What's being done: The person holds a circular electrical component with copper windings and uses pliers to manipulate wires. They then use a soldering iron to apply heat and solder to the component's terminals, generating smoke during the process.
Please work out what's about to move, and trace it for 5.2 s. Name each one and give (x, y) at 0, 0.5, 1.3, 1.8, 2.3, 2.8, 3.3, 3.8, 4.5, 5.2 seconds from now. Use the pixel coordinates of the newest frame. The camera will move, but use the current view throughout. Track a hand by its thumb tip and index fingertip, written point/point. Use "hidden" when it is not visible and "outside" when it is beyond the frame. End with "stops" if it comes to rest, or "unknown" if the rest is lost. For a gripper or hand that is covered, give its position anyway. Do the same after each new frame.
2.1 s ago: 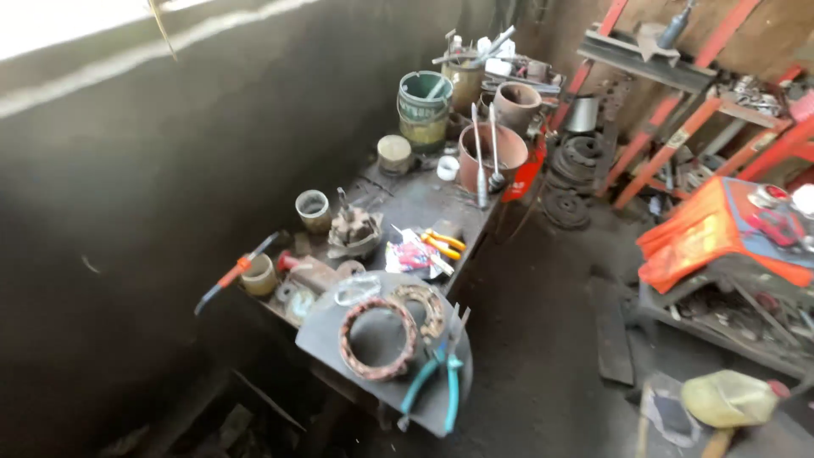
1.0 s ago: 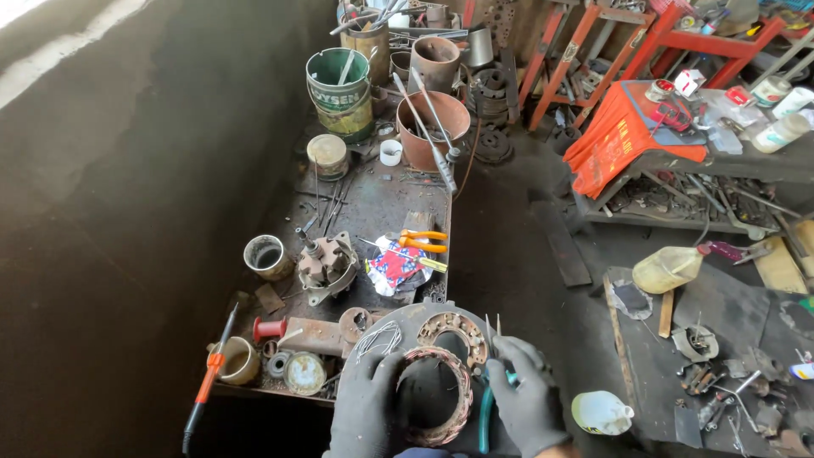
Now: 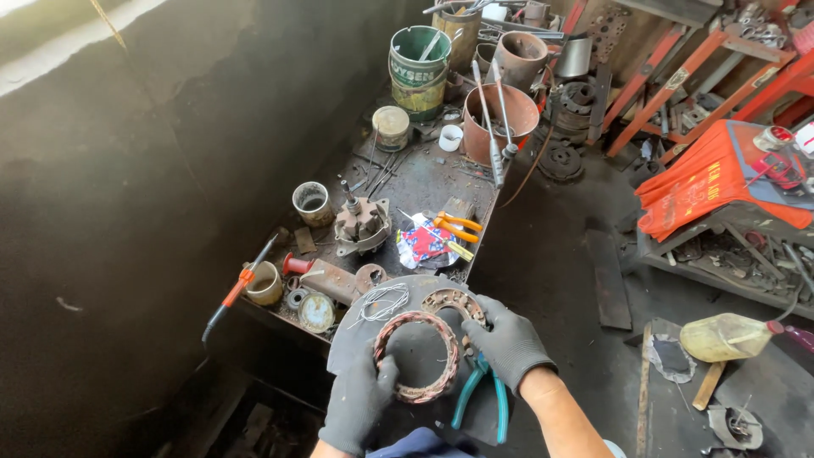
copper-wound stator ring: (416, 356) (422, 338) (430, 331) (432, 333) (389, 371) (386, 372) (390, 384) (423, 354) (425, 348) (418, 358)
horseshoe-shaped rectifier plate: (458, 307) (431, 318) (436, 325) (436, 325) (436, 325) (436, 325) (431, 320) (479, 309) (452, 332) (430, 338)
left hand: (387, 359)/(389, 336) (390, 340)/(383, 351) (406, 333)/(404, 332) (405, 334)/(408, 329) (356, 339)/(385, 328) (358, 373)/(353, 344) (345, 380)/(356, 354) (402, 350)/(387, 325) (392, 344)/(391, 323) (384, 350)/(377, 319)
right hand: (467, 321)/(472, 297) (456, 332)/(445, 317) (477, 328)/(469, 312) (479, 352)/(467, 304) (402, 426)/(406, 397) (422, 420)/(398, 404) (430, 324)/(426, 306) (479, 312)/(498, 301) (460, 333)/(455, 319) (445, 342)/(433, 327)

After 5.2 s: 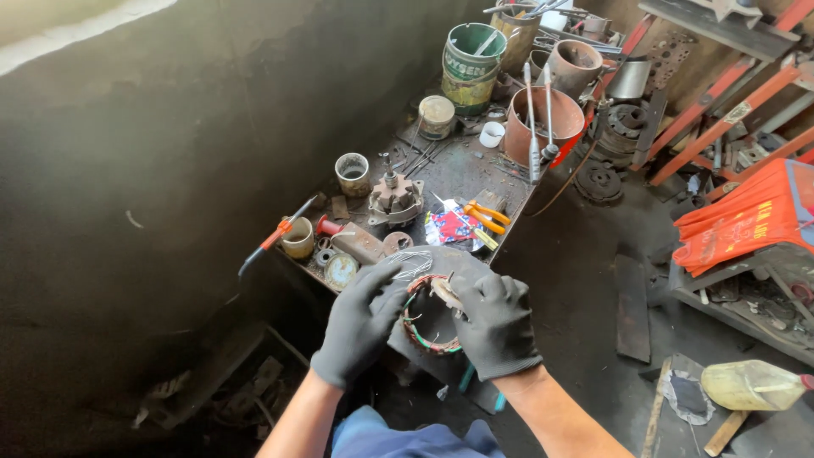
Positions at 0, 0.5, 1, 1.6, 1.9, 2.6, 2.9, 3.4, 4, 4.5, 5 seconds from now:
horseshoe-shaped rectifier plate: (448, 295) (449, 294) (446, 306) (451, 313) (450, 311) (438, 310) (438, 308) (439, 310) (439, 311) stops
left hand: (404, 293)/(401, 266) (436, 267)/(452, 269) (441, 266)/(436, 279) (400, 267)/(412, 268) (384, 340)/(398, 290) (404, 307)/(398, 310) (401, 304)/(394, 310) (398, 302)/(394, 307) (400, 302)/(395, 310) (406, 303)/(393, 314) (404, 297)/(400, 311)
right hand: (461, 301)/(453, 283) (447, 293)/(445, 267) (432, 326)/(462, 289) (435, 341)/(459, 302) (433, 334)/(454, 302) (420, 325)/(438, 299) (420, 322)/(439, 296) (421, 326)/(438, 299) (421, 327)/(438, 299) (420, 337)/(437, 305) (421, 335)/(437, 307)

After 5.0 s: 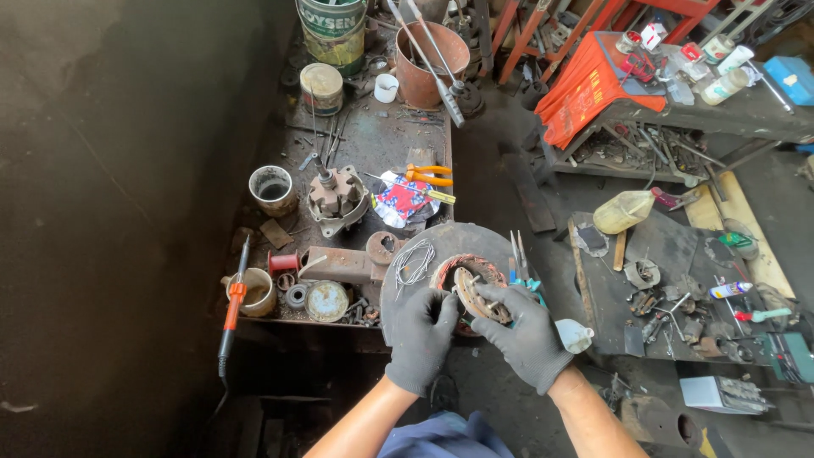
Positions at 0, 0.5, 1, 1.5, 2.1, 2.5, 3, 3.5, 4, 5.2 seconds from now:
horseshoe-shaped rectifier plate: (481, 298) (475, 297) (474, 295) (478, 297) (481, 294) (484, 282) (483, 278) (488, 280) (488, 280) (485, 286)
left hand: (449, 298)/(452, 313) (445, 303)/(444, 311) (436, 318)/(439, 294) (464, 273)/(481, 258) (468, 261)/(468, 264) (465, 259)/(447, 257) (443, 276)/(439, 268) (456, 306)/(469, 292) (457, 302)/(473, 291) (465, 358)/(481, 301)
right hand: (478, 322)/(478, 290) (472, 328)/(471, 291) (473, 325)/(475, 287) (475, 319)/(475, 292) (482, 352)/(500, 326) (509, 316)/(498, 290) (520, 295)/(520, 273) (495, 317)/(495, 320) (499, 313)/(495, 314) (500, 311)/(503, 303)

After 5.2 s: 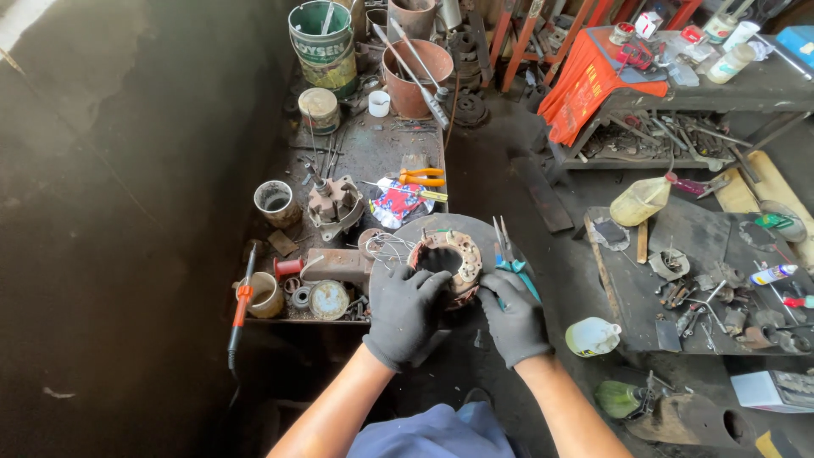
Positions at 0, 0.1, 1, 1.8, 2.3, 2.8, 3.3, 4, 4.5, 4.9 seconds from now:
copper-wound stator ring: (446, 275) (446, 275) (449, 277) (458, 271) (480, 271) (465, 267) (465, 268) (465, 278) stops
horseshoe-shaped rectifier plate: (454, 261) (454, 261) (458, 265) (482, 263) (507, 278) (489, 270) (497, 266) (498, 278) stops
left hand: (444, 334)/(451, 275) (446, 334)/(452, 277) (423, 294)/(415, 270) (461, 273)/(436, 257) (495, 294)/(466, 252) (467, 292)/(442, 257) (469, 297)/(443, 263) (471, 314)/(444, 278) (468, 316)/(441, 282) (472, 310)/(443, 274)
right hand: (478, 288)/(478, 280) (478, 278)/(475, 279) (491, 259)/(497, 250) (494, 268)/(495, 257) (505, 288)/(502, 268) (482, 276)/(477, 255) (487, 275)/(488, 255) (489, 290)/(496, 265) (490, 277)/(489, 254) (495, 287)/(493, 259)

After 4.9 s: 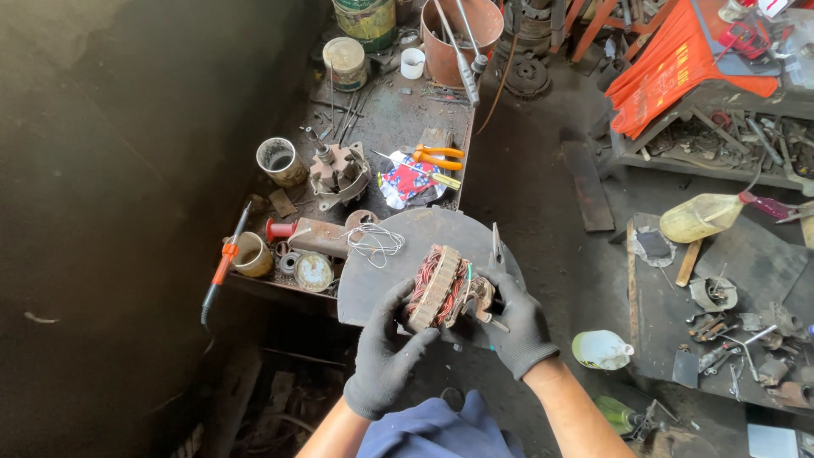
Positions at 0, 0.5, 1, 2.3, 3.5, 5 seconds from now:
copper-wound stator ring: (438, 289) (438, 288) (438, 287) (415, 280) stops
horseshoe-shaped rectifier plate: (477, 298) (482, 299) (477, 304) (463, 311) (461, 311) (468, 345)
left hand: (430, 331)/(410, 283) (429, 330)/(411, 283) (430, 328)/(413, 281) (408, 323)/(391, 271) (408, 323)/(392, 272) (395, 272)/(372, 265)
right hand: (473, 303)/(478, 272) (479, 304)/(487, 269) (475, 310)/(478, 272) (487, 315)/(470, 283) (474, 308)/(470, 277) (447, 321)/(451, 298)

